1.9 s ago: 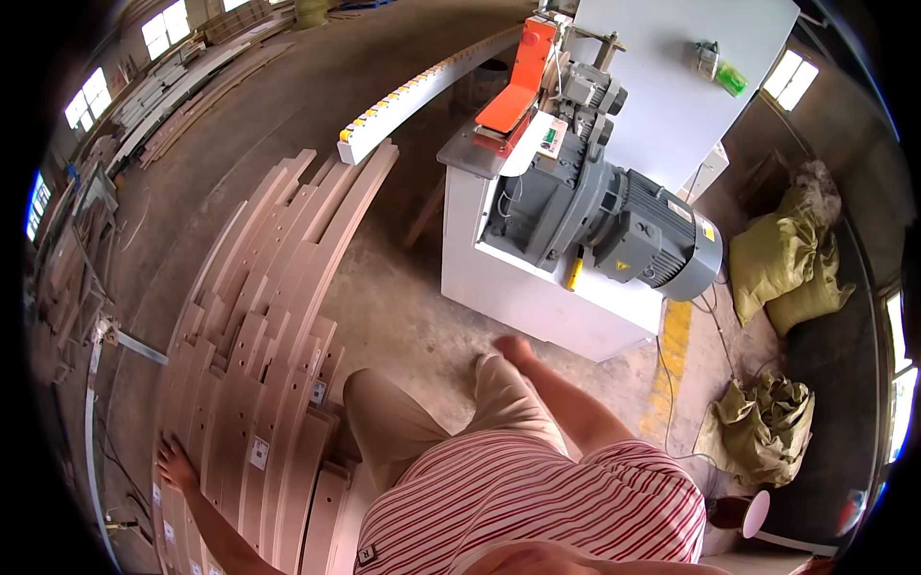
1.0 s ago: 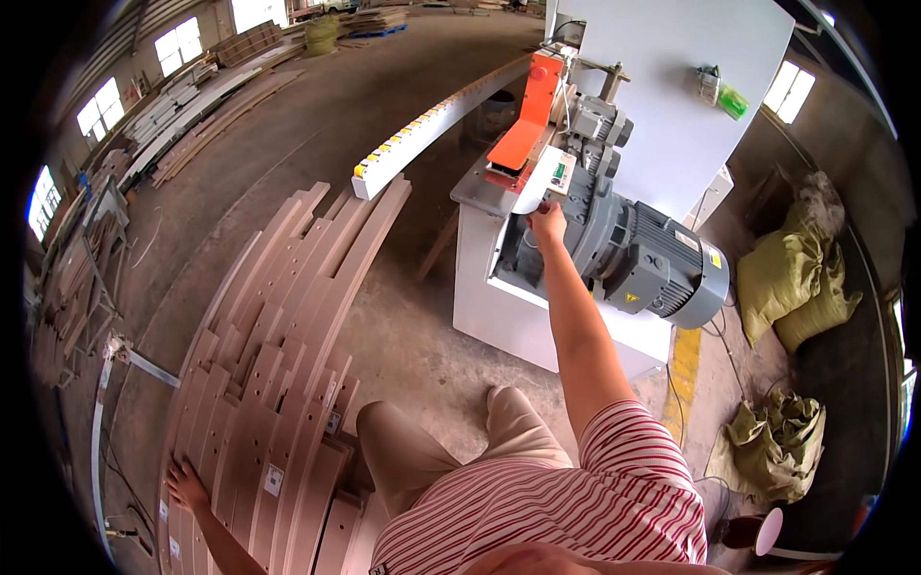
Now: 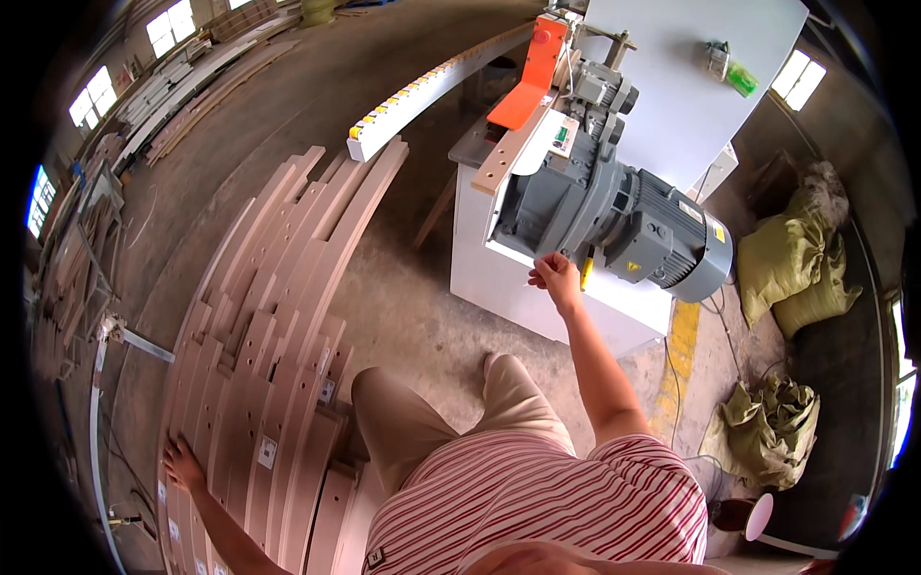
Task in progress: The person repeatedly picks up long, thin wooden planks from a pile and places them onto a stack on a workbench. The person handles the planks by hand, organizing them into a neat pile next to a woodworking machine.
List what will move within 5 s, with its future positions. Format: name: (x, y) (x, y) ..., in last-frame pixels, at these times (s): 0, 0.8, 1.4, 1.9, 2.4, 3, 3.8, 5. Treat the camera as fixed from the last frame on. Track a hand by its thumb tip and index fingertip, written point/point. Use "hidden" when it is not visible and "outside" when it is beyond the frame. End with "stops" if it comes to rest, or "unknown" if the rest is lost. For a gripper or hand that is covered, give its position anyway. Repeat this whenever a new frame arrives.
long drilled wooden plank with label: (511, 148) (481, 192) (388, 322) (243, 446) (251, 475) (261, 486) (255, 481) (259, 452)
left hand: (179, 439)/(164, 438) (231, 419)/(220, 402) (332, 454)/(306, 414) (258, 547)/(215, 537) (259, 518)/(233, 515) (272, 533)/(237, 532) (223, 450)/(195, 445) (231, 377)/(224, 370)
right hand: (537, 261)/(538, 263) (463, 217)/(457, 234) (427, 282)/(422, 281) (329, 367)/(323, 373) (419, 346)/(415, 350) (435, 356)/(433, 361) (465, 365)/(463, 370) (494, 372)/(493, 374)

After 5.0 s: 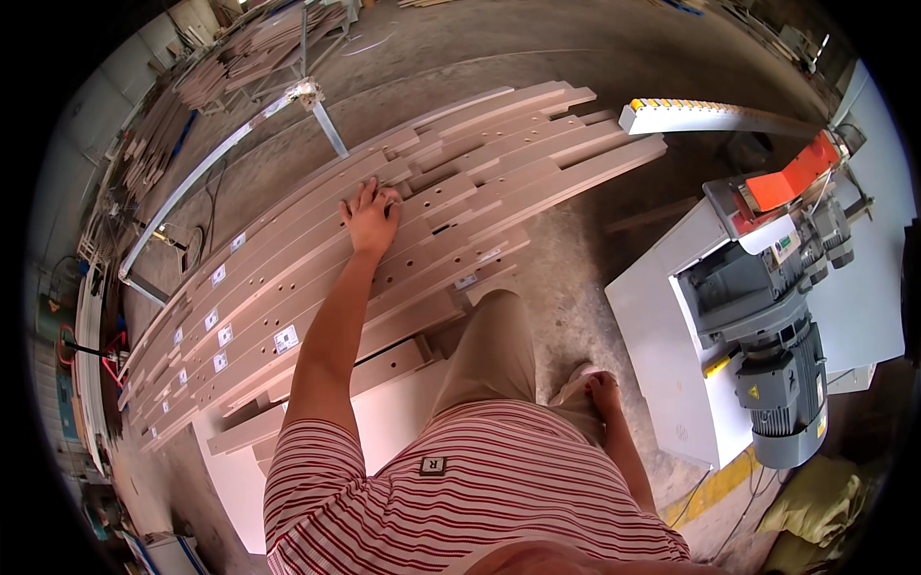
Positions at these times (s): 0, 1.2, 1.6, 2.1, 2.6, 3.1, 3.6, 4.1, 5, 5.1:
long wooden plank with label: hidden hidden (838, 243) (838, 243) (838, 243) (791, 242) (794, 277) (737, 283) (342, 253) (327, 254)
left hand: (392, 206)/(391, 197) (383, 197)/(369, 182) (386, 197)/(371, 181) (387, 201)/(372, 182) (389, 201)/(375, 181) (387, 203)/(376, 183) (561, 253)/(564, 234) (588, 304)/(580, 252) (286, 317)/(266, 289) (330, 303)/(310, 270)
right hand: (592, 377)/(589, 378) (583, 378)/(584, 378) (580, 379)/(581, 375) (580, 376)/(581, 376) (727, 252)/(716, 253) (695, 248)/(689, 253) (633, 275)/(631, 280) (559, 315)/(550, 299) (510, 256)/(494, 255) (523, 270)/(508, 270)

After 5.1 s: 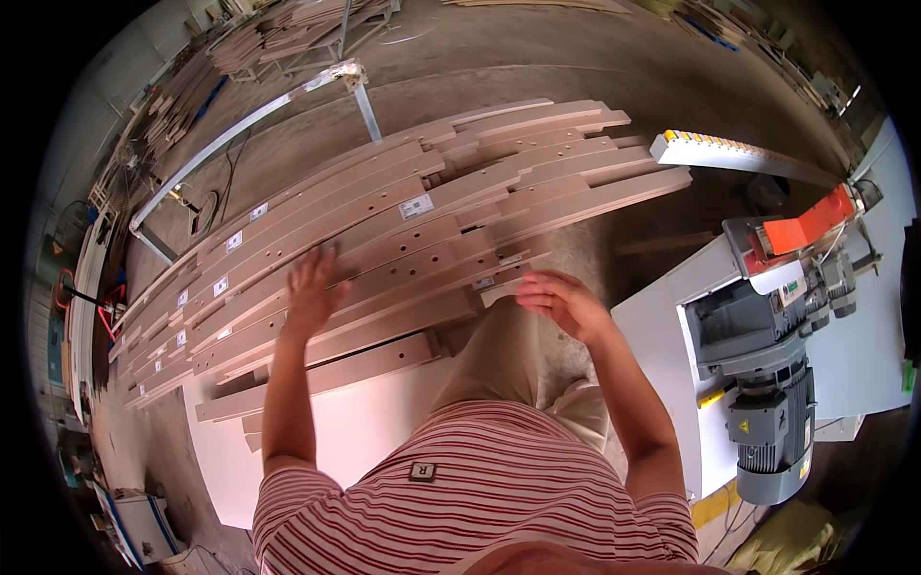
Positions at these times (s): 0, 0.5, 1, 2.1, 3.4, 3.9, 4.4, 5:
long wooden plank with label: (354, 237) (325, 257) (283, 272) (351, 224) stops
left hand: (345, 287)/(329, 251) (320, 273)/(304, 250) (267, 268)/(246, 256) (343, 189)/(321, 177) (336, 190)/(320, 180) stops
right hand: (544, 280)/(529, 278) (618, 337)/(611, 337) (606, 352)/(599, 352) (575, 407)/(591, 392) (575, 405)/(590, 391) stops

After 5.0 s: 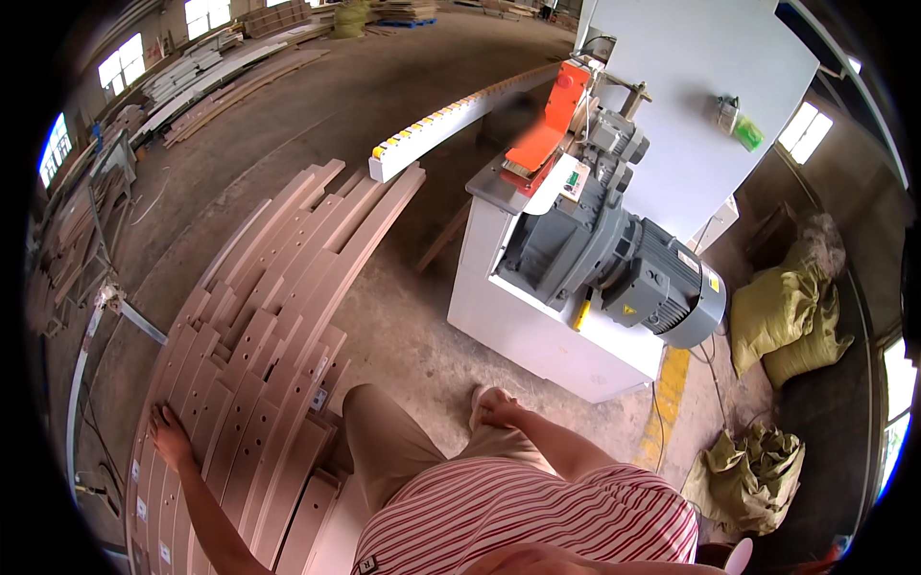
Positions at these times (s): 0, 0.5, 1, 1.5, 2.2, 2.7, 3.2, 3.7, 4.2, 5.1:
long wooden plank with label: hidden (535, 167) (535, 167) (535, 167) (535, 167) (445, 291) (393, 361) (251, 450) (203, 498) (210, 491)
right hand: (478, 422)/(479, 403) (477, 420)/(479, 402) (478, 421)/(479, 402) (479, 421)/(479, 401) (504, 279)/(487, 287) (460, 291)/(451, 302) (367, 400)/(361, 412) (354, 339)/(337, 342) (408, 377)/(400, 382) (493, 408)/(493, 398)

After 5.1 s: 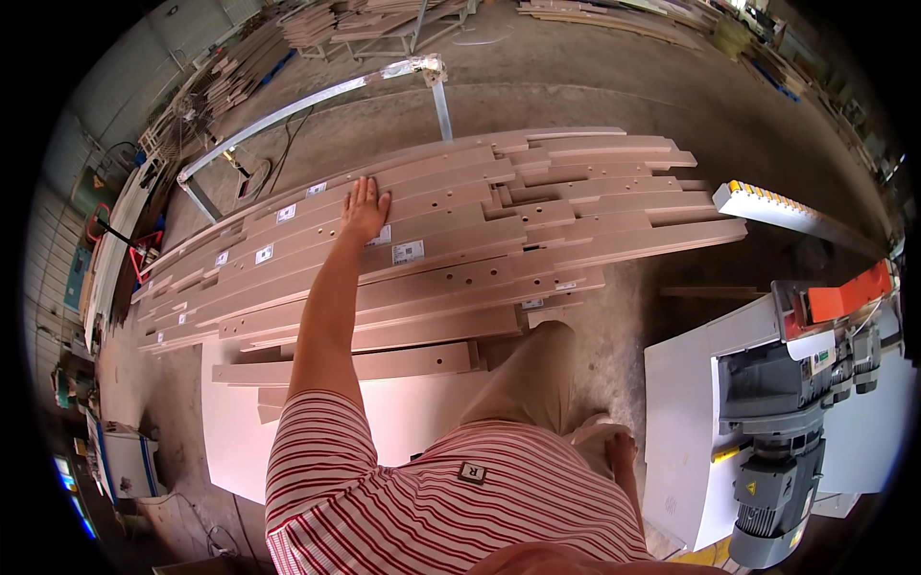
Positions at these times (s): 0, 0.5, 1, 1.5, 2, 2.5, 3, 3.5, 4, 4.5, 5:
left hand: (386, 195)/(369, 179) (412, 178)/(402, 164) (423, 180)/(414, 167) (399, 184)/(386, 166) (400, 189)/(387, 172) (398, 188)/(390, 174) unknown

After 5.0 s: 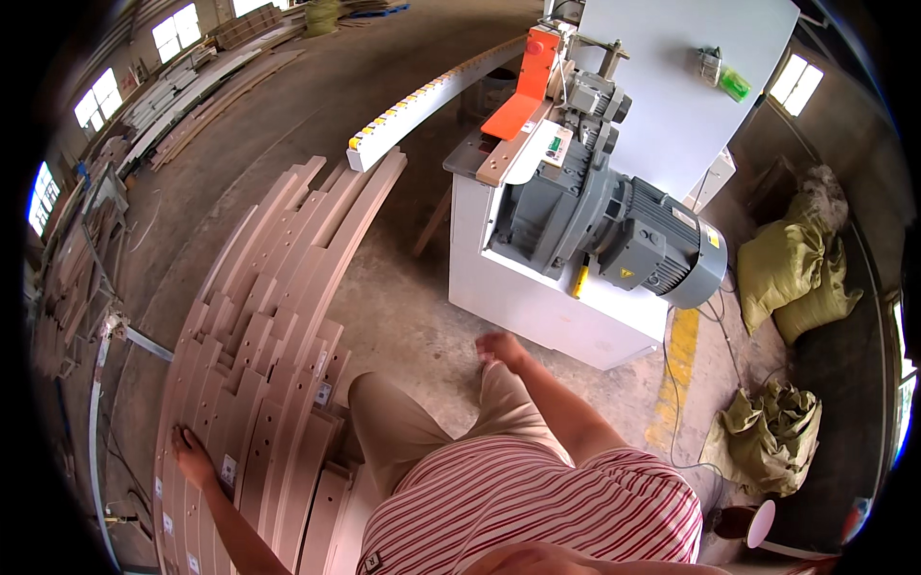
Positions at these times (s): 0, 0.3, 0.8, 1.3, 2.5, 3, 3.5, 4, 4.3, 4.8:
long drilled wooden plank with label: (512, 145) (512, 145) (504, 189) (501, 239) (386, 326) (225, 468) (191, 476) (164, 466) (159, 450) (166, 461)
left hand: (185, 432)/(176, 427) (185, 429)/(176, 424) (194, 420)/(183, 416) (421, 348)/(390, 293) (344, 489)/(305, 448) (250, 562)/(222, 546) (204, 466)/(187, 464) (171, 421)/(164, 424) (164, 413)/(160, 418) (170, 420)/(165, 420)
right hand: (481, 338)/(477, 344) (509, 208)/(498, 216) (468, 232)/(463, 241) (419, 301)/(412, 303) (374, 371)/(368, 371) (343, 302)/(333, 302) (411, 356)/(409, 360) (508, 373)/(507, 376) (507, 381)/(511, 376) (506, 384)/(509, 379)

